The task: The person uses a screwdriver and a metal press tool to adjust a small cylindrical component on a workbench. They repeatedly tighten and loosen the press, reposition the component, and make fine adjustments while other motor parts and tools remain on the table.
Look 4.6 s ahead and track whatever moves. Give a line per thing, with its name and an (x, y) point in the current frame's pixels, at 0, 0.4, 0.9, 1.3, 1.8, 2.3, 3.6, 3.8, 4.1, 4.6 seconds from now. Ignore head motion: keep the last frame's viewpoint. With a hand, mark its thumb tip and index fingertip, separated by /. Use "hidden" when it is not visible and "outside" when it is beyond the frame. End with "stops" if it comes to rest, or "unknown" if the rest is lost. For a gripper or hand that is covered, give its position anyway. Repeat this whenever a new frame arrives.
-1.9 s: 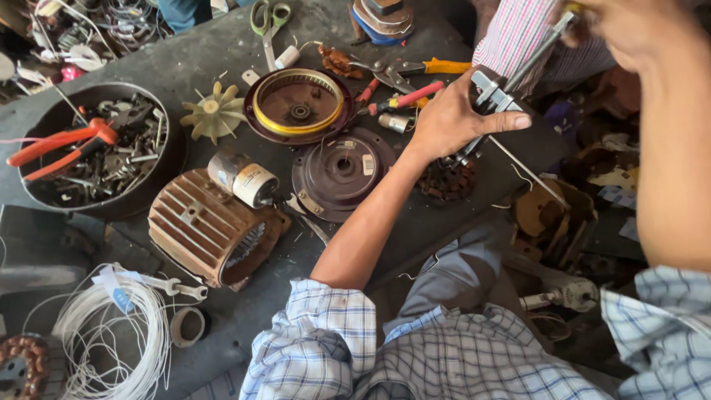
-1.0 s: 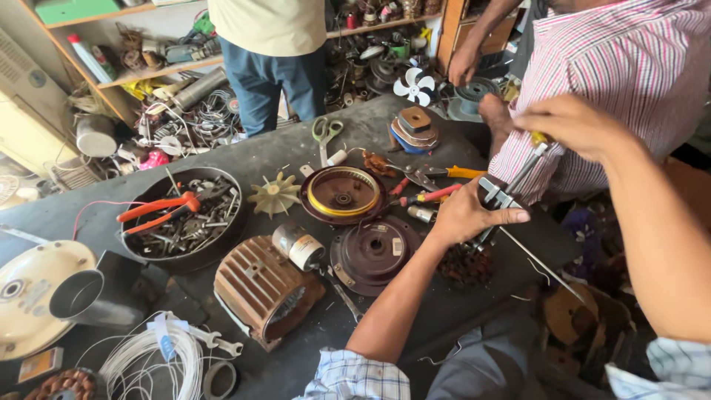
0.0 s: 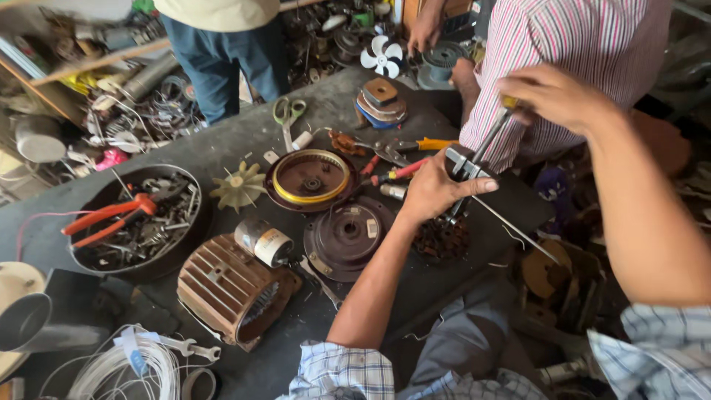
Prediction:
metal bearing puller press: (467, 169) (466, 164) (464, 169) (462, 165) (456, 162) (451, 164) (445, 164) stops
yellow-handled screwdriver: (510, 102) (524, 131) (496, 98) (568, 131) (475, 201) hidden (471, 194) stops
left hand: (493, 188)/(472, 155) (491, 185)/(471, 159) (491, 187)/(472, 158) (487, 183)/(469, 152) (481, 180)/(464, 148) (464, 176)/(453, 152) (460, 181)/(453, 174) stops
right hand: (502, 89)/(502, 108) (524, 156)/(523, 123) (478, 87)/(481, 91) (571, 103)/(571, 113) (483, 187)/(487, 178) (449, 225)/(470, 182) (461, 219)/(467, 204) (459, 215)/(467, 202) stops

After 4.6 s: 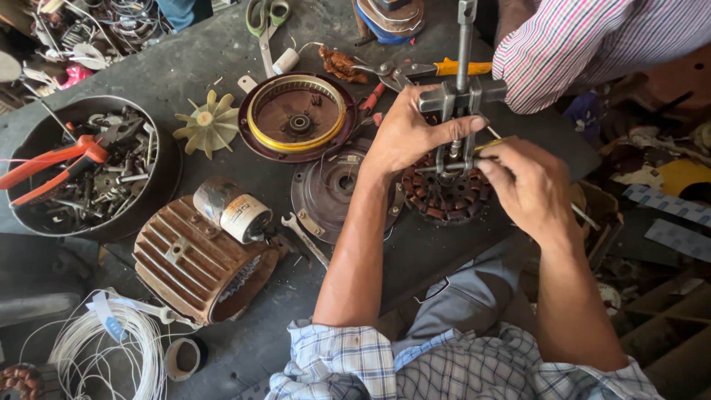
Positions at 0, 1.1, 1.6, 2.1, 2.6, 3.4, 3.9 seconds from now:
left hand: (480, 125)/(472, 118) (489, 136)/(479, 106) (491, 135)/(484, 101) (486, 134)/(475, 116) (481, 135)/(473, 110) (478, 131)/(463, 118) (477, 136)/(465, 116)
right hand: (478, 162)/(485, 152) (477, 171)/(486, 152) (486, 155)/(488, 138) (488, 154)/(490, 141) (488, 160)/(493, 138) (476, 166)/(485, 159) (476, 172)/(485, 156)

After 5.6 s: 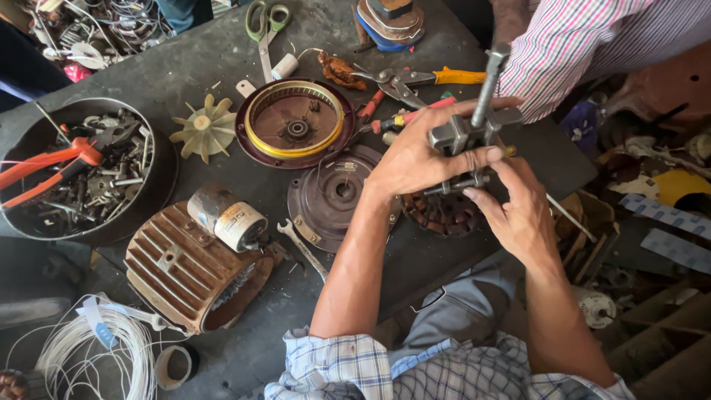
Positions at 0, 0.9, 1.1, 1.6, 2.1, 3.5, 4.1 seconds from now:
metal bearing puller press: (472, 133) (465, 122) (463, 120) (464, 121) (460, 118) (465, 105) (459, 98)
left hand: (501, 159)/(507, 101) (494, 147)/(498, 104) (493, 143)/(491, 102) (489, 142)/(477, 118) (490, 138)/(476, 123) (485, 138)/(481, 85) (470, 159)/(459, 129)
right hand: (467, 189)/(487, 153) (482, 182)/(487, 168) (487, 166)/(488, 148) (481, 161)/(479, 149) (477, 162)/(475, 150) (491, 158)/(492, 148) (485, 175)/(493, 143)

